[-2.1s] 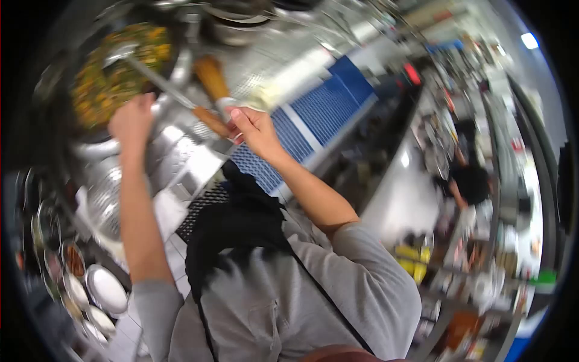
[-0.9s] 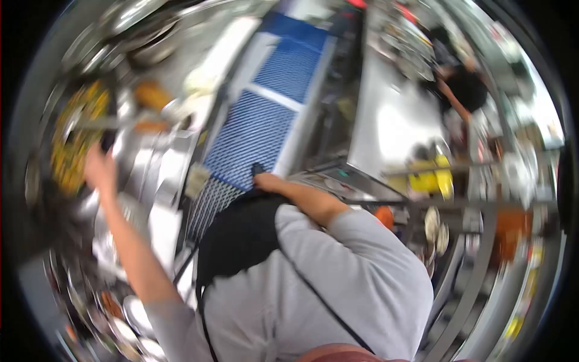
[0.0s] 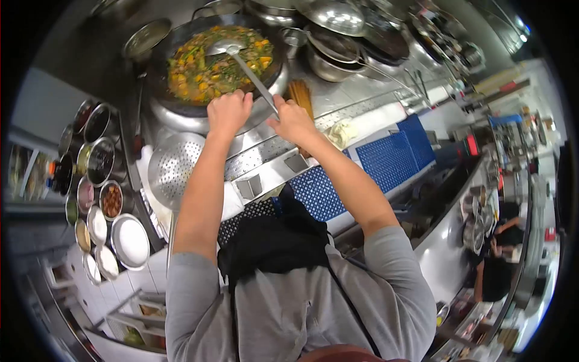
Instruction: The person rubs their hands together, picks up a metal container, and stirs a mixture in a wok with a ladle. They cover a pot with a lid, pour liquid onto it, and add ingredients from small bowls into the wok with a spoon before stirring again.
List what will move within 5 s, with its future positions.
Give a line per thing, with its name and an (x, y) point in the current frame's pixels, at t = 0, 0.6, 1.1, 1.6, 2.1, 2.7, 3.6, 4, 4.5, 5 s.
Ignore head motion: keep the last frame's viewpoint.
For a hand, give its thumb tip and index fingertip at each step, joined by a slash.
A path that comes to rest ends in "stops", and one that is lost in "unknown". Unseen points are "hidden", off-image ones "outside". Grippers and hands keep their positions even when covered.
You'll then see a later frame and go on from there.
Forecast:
long steel ladle with wooden handle: (256, 83) (268, 85) stops
domed steel lid with black knob: (333, 14) (333, 14) (333, 14) (333, 14) (413, 60) (450, 105) (446, 101) (425, 75) (421, 79) (421, 79)
left hand: (250, 95)/(239, 103) (248, 92)/(243, 98) (237, 91)/(235, 82) (238, 93)/(232, 80) (233, 93)/(224, 84) (344, 20)/(332, 11) (454, 71)/(457, 66) (436, 59)/(440, 53) (455, 87)/(455, 86) (469, 156)/(468, 158)
right hand: (277, 117)/(282, 99) (324, 81)/(322, 73) (348, 12)/(350, 7) outside (424, 43)/(424, 37) (469, 97)/(471, 95) (462, 93)/(463, 90) (438, 66)/(439, 66) (447, 92)/(446, 91) (483, 170)/(478, 170)

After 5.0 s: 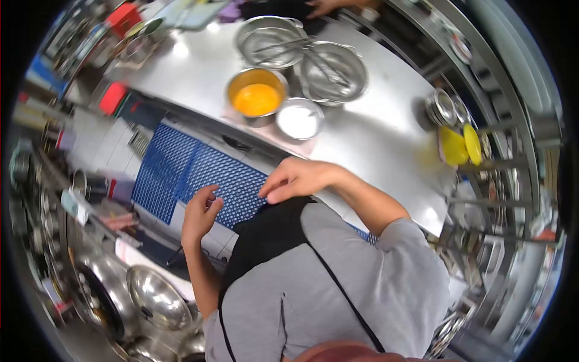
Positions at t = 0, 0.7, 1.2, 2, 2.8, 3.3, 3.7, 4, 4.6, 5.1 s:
domed steel lid with black knob: (158, 297) (158, 297) (158, 297) (158, 298) (158, 302) (163, 297) (162, 298) (163, 298) (168, 305) (163, 307)
small steel bowl: (443, 107) (443, 107) (448, 105) (143, 96) (114, 353) outside (137, 356) (132, 339) (115, 344) outside
left hand: (219, 200)/(216, 189) (228, 248)/(227, 249) (240, 217)/(234, 212) (141, 316)/(138, 323) (141, 320)/(134, 324) (143, 318)/(137, 321) (137, 316)/(135, 323) (138, 315)/(137, 323) (145, 324)/(135, 323) (140, 322)/(131, 322)
right hand: (272, 201)/(264, 197) (451, 118)/(453, 121) (461, 115)/(463, 119) (136, 80)/(134, 73) (101, 349)/(99, 345) outside outside (118, 334)/(118, 333) (101, 338)/(99, 337) outside

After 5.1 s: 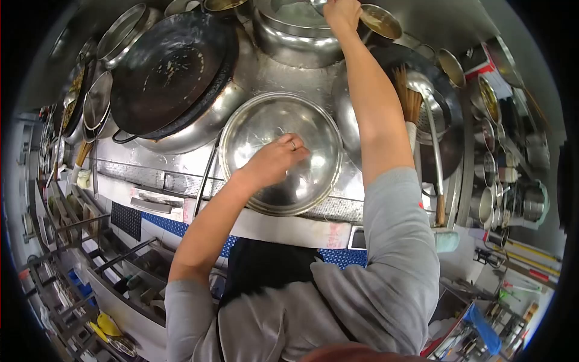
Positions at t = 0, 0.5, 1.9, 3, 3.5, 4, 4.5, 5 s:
domed steel lid with black knob: (281, 153) (276, 157) (266, 164) (275, 168) (286, 162) (292, 129) (264, 83) (265, 100)
small steel bowl: (319, 5) hidden (316, 12) (329, 129) (388, 215) (369, 208) (346, 234) (291, 298)
left hand: (286, 161)/(306, 153) (283, 160)/(294, 137) (277, 172)/(285, 143) (281, 159)/(293, 144) (272, 161)/(278, 143) (227, 116)/(199, 92) (231, 101)/(226, 91) (236, 114)/(241, 100)
right hand: (332, 0)/outside (340, 13)/(343, 10) (330, 5)/(331, 4) (354, 133)/(362, 138) (392, 243)/(395, 253) (364, 238)/(367, 243) (338, 259)/(340, 266) (276, 313)/(274, 318)

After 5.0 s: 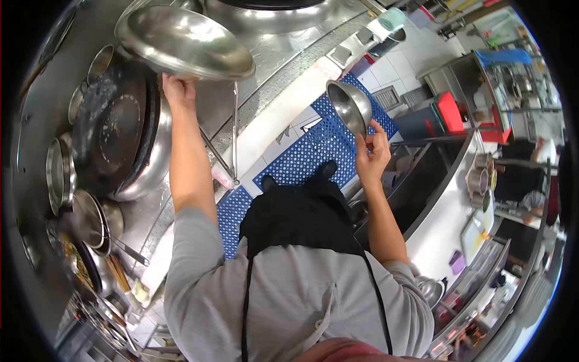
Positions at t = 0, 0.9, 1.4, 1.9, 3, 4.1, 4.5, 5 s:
domed steel lid with black knob: (185, 43) (347, 126) (353, 163) (339, 192) (357, 210) hidden hidden (343, 216)
small steel bowl: (349, 107) (390, 227) (357, 233) (326, 242) (325, 242) outside outside hidden
left hand: (177, 65)/(171, 58) (332, 127)/(332, 117) (352, 155)/(351, 143) (353, 196)/(356, 188) (345, 207)/(350, 202) (291, 218)/(295, 209) (272, 243)/(279, 231) (207, 273)/(207, 264)
right hand: (360, 135)/(365, 141) (372, 234)/(373, 235) (345, 243)/(345, 250) (321, 256)/(322, 260) (325, 254)/(327, 256) outside outside (268, 299)/(264, 300)

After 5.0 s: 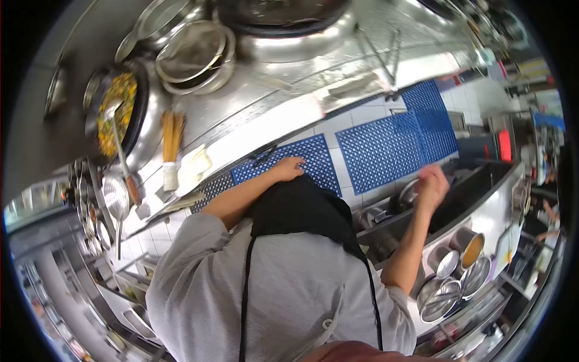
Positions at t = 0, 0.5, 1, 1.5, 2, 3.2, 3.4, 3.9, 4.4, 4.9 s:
pale yellow cloth: (194, 166) (194, 166) (194, 166) hidden hidden (119, 225) (118, 227) (116, 233) (117, 226) (114, 216)
left hand: (302, 173)/(303, 164) (206, 216)/(206, 216) (180, 215)/(170, 217) (168, 225)/(168, 220) (166, 187)/(168, 174) (113, 225)/(119, 217) (112, 226)/(119, 220) (109, 232)/(116, 223) (111, 225)/(116, 217) (109, 216)/(113, 207)
right hand: (426, 175)/(421, 175) (342, 208)/(346, 208) (255, 170)/(258, 174) (127, 182)/(129, 172) (116, 174)/(118, 164) (123, 192)/(132, 189) (177, 202)/(179, 208) (198, 167)/(198, 164) (213, 200)/(216, 203) (119, 171)/(117, 153)

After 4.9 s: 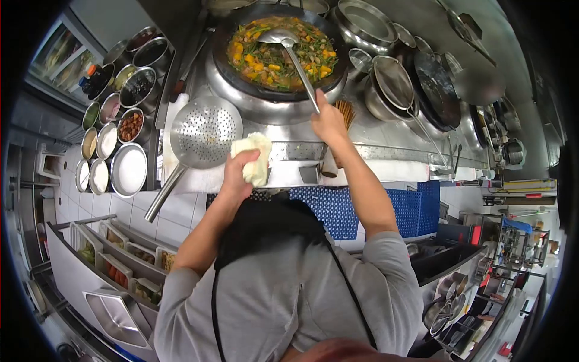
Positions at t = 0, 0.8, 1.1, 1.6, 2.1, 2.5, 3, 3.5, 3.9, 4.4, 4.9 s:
long steel ladle with wooden handle: (309, 91) (337, 55) (329, 73) (306, 70) (299, 70) (349, 77) (334, 103) (321, 83) (334, 102) (335, 87) (294, 47)
pale yellow cloth: (253, 157) (272, 98) (275, 95) (251, 145) (242, 152) (231, 170) (233, 183) (238, 188) (243, 175) (246, 177) (234, 187)
left hand: (255, 153)/(259, 144) (266, 78)/(276, 88) (275, 81)/(277, 86) (245, 130)/(256, 130) (240, 143)/(248, 138) (226, 159)/(238, 156) (228, 179)/(238, 169) (239, 186)/(245, 172) (242, 171)/(251, 163) (247, 173)/(254, 163) (234, 183)/(241, 172)
right hand: (311, 114)/(320, 95) (337, 66)/(338, 63) (338, 94)/(336, 87) (316, 86)/(317, 74) (325, 89)/(311, 63) (352, 100)/(359, 82) (347, 127)/(343, 104) (330, 99)/(332, 81) (347, 126)/(345, 107) (335, 106)/(342, 94) (296, 58)/(294, 55)

